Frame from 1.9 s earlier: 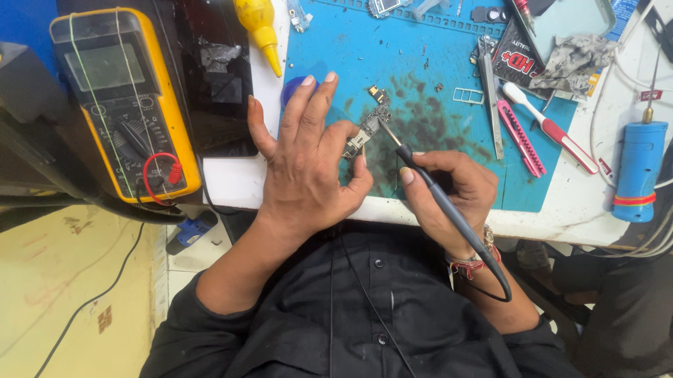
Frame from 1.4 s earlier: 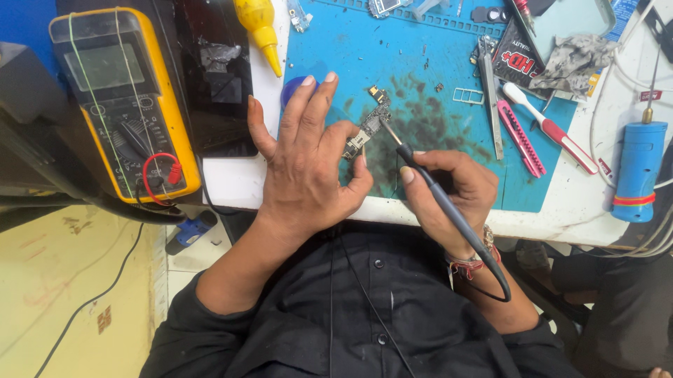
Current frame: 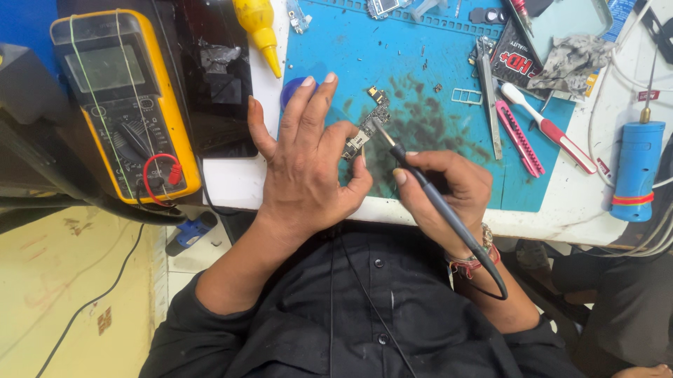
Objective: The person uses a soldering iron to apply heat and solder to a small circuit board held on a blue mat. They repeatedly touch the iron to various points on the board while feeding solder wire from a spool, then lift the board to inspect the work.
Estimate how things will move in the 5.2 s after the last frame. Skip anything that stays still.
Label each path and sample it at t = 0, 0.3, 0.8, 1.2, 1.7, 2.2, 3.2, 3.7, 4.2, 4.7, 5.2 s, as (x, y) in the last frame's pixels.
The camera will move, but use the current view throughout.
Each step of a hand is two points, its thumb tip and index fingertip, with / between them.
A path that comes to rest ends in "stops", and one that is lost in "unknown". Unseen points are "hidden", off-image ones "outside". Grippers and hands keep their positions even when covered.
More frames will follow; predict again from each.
grey soldering iron: (432, 195) (437, 191) (419, 197) (438, 191) (439, 183) (432, 194) (431, 192) stops
small circuit board: (366, 129) (367, 129) (367, 132) (394, 133) (377, 138) (376, 132) stops
left hand: (360, 159)/(346, 137) (361, 159)/(347, 136) (363, 174)/(337, 150) (374, 192)/(375, 165) (361, 155)/(351, 127) stops
right hand: (400, 171)/(410, 157) (405, 169)/(416, 153) (391, 177)/(399, 152) (396, 171)/(426, 136) (409, 172)/(431, 131) (404, 176)/(415, 165) (401, 174)/(413, 161) stops

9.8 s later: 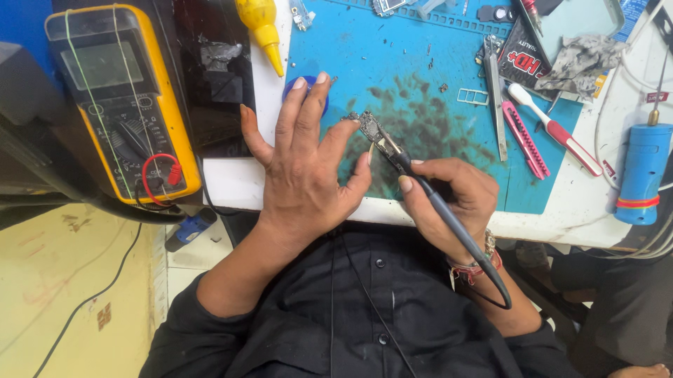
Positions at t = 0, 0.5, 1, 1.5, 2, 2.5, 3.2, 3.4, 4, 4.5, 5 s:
grey soldering iron: (434, 198) (434, 197) (429, 197) (427, 188) (439, 175) (442, 170) (442, 156) (458, 173) (424, 212) (417, 211) (408, 213)
small circuit board: (379, 136) (378, 136) (377, 136) (378, 137) (395, 138) (395, 136) (390, 127) (382, 123) stops
round blue solder spool: (306, 93) (306, 93) (306, 93) (306, 93) (306, 93) (316, 102) (337, 130) (338, 125) (344, 127) stops
left hand: (366, 156)/(350, 129) (367, 155)/(351, 127) (366, 156)/(352, 128) (365, 158)/(351, 129) (349, 158)/(332, 117) (339, 125)/(299, 90) (347, 149)/(338, 122) (345, 144)/(339, 114) (347, 142)/(346, 99) stops
right hand: (405, 179)/(417, 167) (404, 179)/(415, 166) (400, 177)/(411, 163) (393, 174)/(415, 143) (427, 148)/(427, 123) (422, 147)/(437, 116) (417, 135)/(439, 104) (429, 152)/(456, 106) (398, 188)/(415, 176) (391, 188)/(406, 177) (386, 187)/(397, 181)

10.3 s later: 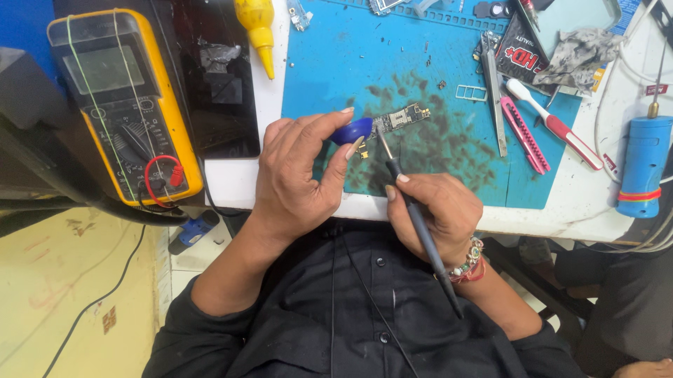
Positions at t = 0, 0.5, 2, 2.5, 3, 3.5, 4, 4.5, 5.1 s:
grey soldering iron: (415, 212) (415, 210) (418, 210) (423, 212) (426, 213) (437, 208) (434, 209) (430, 209) (428, 210)
left hand: (351, 148)/(348, 114) (353, 149)/(349, 116) (355, 150)/(349, 115) (353, 150)/(350, 115) (358, 153)/(354, 114) (361, 147)/(358, 114) (363, 147)/(359, 111) (364, 146)/(359, 111) (364, 152)/(364, 108)
right hand: (391, 187)/(400, 179) (391, 188)/(401, 179) (396, 185)/(407, 177) (400, 186)/(411, 178) (402, 186)/(412, 179) (414, 182)/(426, 172) (409, 185)/(421, 175) (404, 183)/(417, 175) (403, 183)/(415, 175)

